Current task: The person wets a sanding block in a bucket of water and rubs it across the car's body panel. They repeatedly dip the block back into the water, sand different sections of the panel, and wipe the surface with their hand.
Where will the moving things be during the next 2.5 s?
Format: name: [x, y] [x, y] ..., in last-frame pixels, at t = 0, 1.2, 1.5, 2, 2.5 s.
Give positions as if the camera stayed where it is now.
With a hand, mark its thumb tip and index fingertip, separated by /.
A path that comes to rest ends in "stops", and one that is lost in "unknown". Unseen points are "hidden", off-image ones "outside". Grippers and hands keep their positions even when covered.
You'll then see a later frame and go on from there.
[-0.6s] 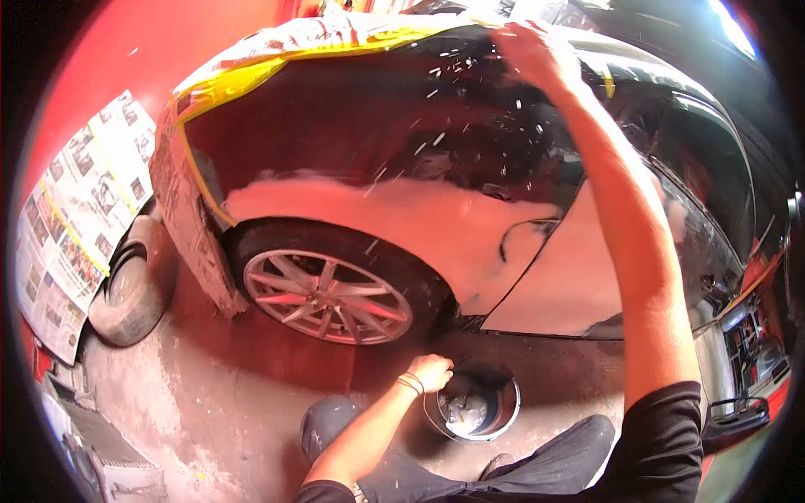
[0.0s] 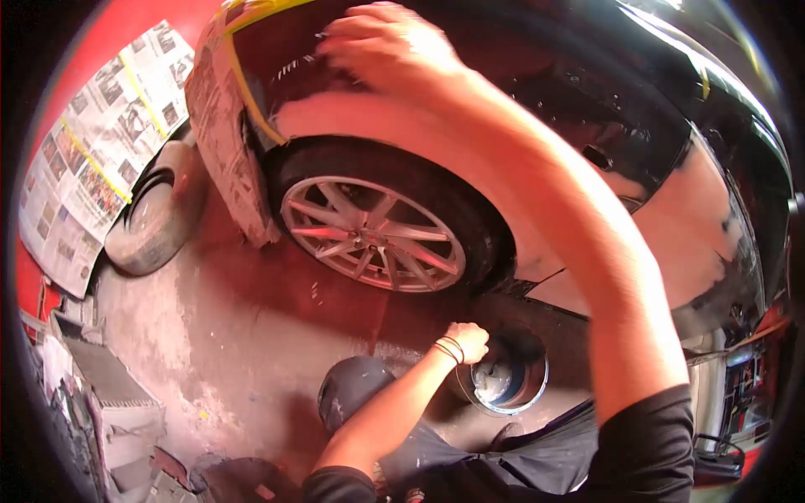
blue water bucket with wire handle: [508, 372] [488, 378] [500, 373] [514, 370] [510, 368]
small sanding block: [335, 53] [254, 124] [377, 127] [554, 200] [568, 324]
left hand: [484, 353]/[477, 349] [455, 345]/[454, 339] [462, 345]/[461, 339] [490, 363]/[486, 356] [555, 383]/[534, 376]
right hand: [360, 56]/[339, 40] [268, 130]/[262, 130] [394, 141]/[374, 141] [554, 228]/[539, 213] [564, 321]/[562, 319]

